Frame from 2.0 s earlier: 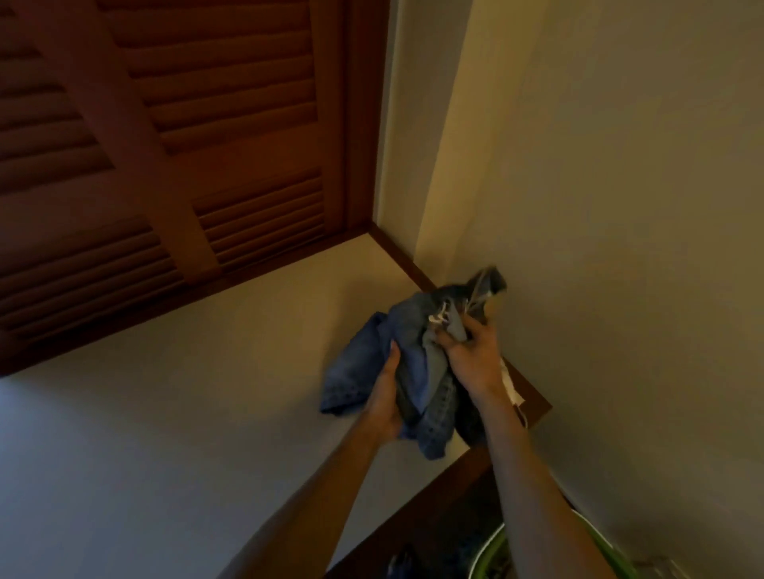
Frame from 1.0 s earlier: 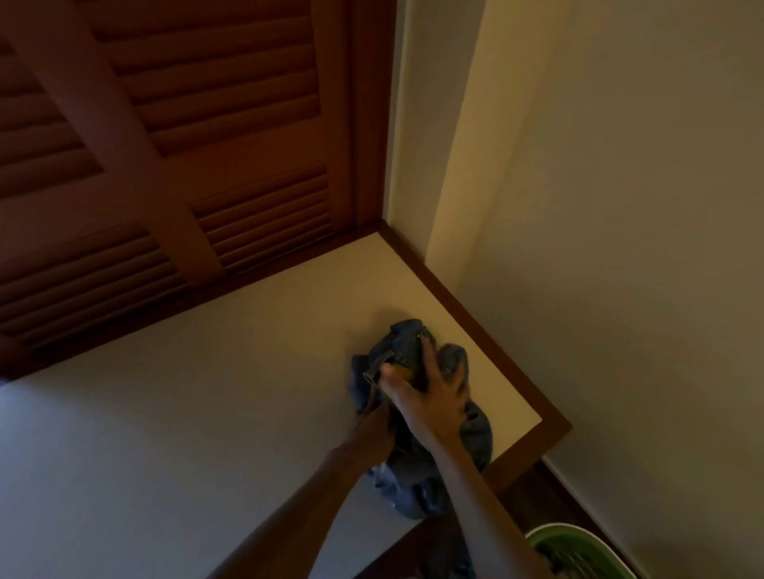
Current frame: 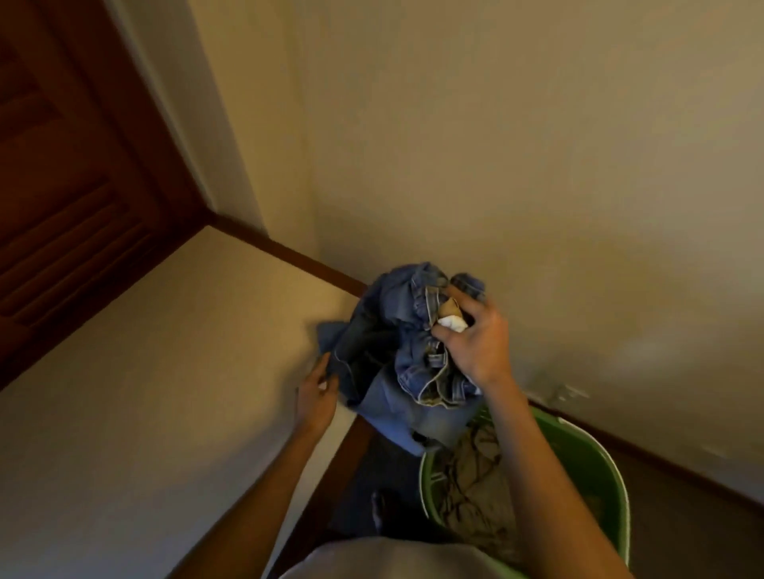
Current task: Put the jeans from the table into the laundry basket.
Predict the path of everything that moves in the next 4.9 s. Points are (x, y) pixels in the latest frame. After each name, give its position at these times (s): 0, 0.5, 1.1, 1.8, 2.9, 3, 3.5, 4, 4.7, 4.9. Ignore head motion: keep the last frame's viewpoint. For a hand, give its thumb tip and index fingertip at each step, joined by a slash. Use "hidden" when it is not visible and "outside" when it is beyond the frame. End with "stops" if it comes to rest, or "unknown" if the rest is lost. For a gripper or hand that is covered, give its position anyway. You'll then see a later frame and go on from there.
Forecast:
blue denim jeans: (403, 352) (585, 423) (716, 475) (542, 514) (525, 460) (532, 467) (580, 485) (562, 516) (513, 481) (504, 481)
left hand: (333, 374)/(335, 348) (373, 416)/(369, 382) (371, 420)/(368, 382) (395, 445)/(382, 405) (471, 407)/(474, 398) (474, 416)/(479, 409) (576, 422)/(576, 421) (527, 535)/(510, 500) (485, 525)/(496, 460) (477, 523)/(490, 458)
right hand: (430, 329)/(443, 288) (610, 409)/(664, 347) outside (576, 564)/(582, 531) (489, 416)/(485, 398) (492, 424)/(487, 406) (592, 442)/(594, 415) outside/(601, 550) (490, 526)/(521, 471) (479, 518)/(514, 471)

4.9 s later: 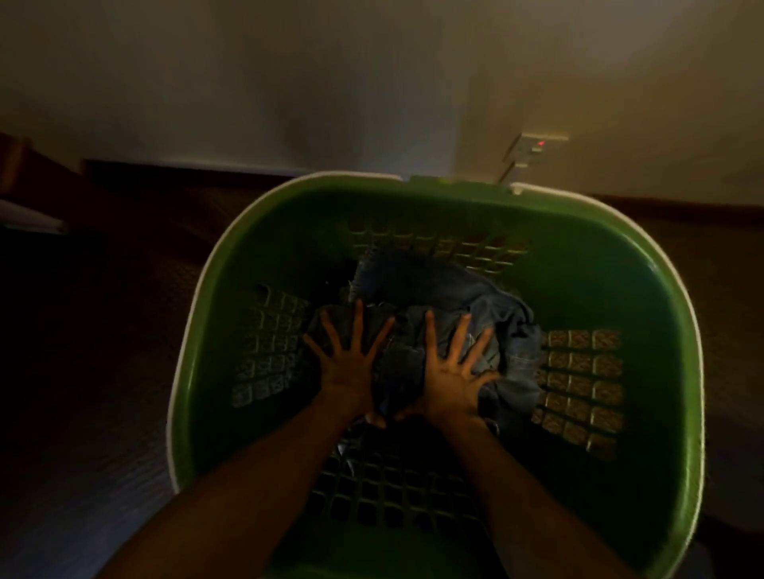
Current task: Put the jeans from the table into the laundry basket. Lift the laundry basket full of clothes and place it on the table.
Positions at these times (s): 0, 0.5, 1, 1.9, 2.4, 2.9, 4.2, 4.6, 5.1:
blue denim jeans: (418, 340) (417, 358) (422, 356) (417, 395) (415, 441) outside hidden hidden hidden
green plastic laundry basket: (436, 384) (436, 384) (436, 384) (423, 413) (420, 461) outside hidden hidden hidden
left hand: (389, 423)/(384, 312) (341, 407)/(384, 289) (373, 392)/(363, 311) (265, 332)/(232, 295) (225, 365)/(201, 377) outside unknown
right hand: (391, 414)/(435, 315) (455, 424)/(447, 294) (465, 445)/(464, 320) (638, 347)/(662, 341) outside/(662, 449) unknown

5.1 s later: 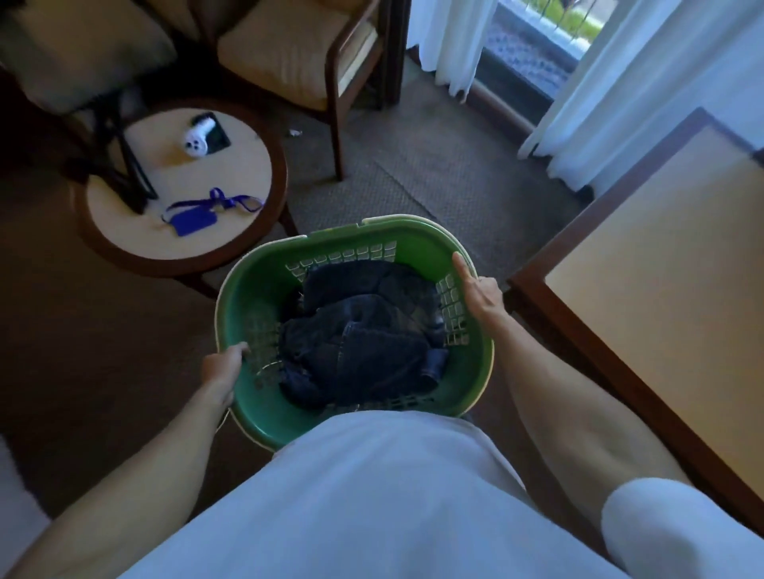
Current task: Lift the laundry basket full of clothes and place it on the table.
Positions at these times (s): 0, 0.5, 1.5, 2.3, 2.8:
blue denim jeans: (362, 334) (389, 188) (507, 88) (515, 143) (491, 198)
green plastic laundry basket: (356, 328) (394, 177) (516, 85) (515, 137) (492, 194)
left hand: (251, 353)/(245, 361) (314, 149)/(288, 176) (569, 1)/(520, 46) (589, 113)/(556, 120) (554, 176)/(532, 175)
right hand: (458, 250)/(462, 290) (502, 133)/(496, 186) (557, 135)/(511, 184) (514, 182)/(476, 197) (488, 228)/(464, 224)

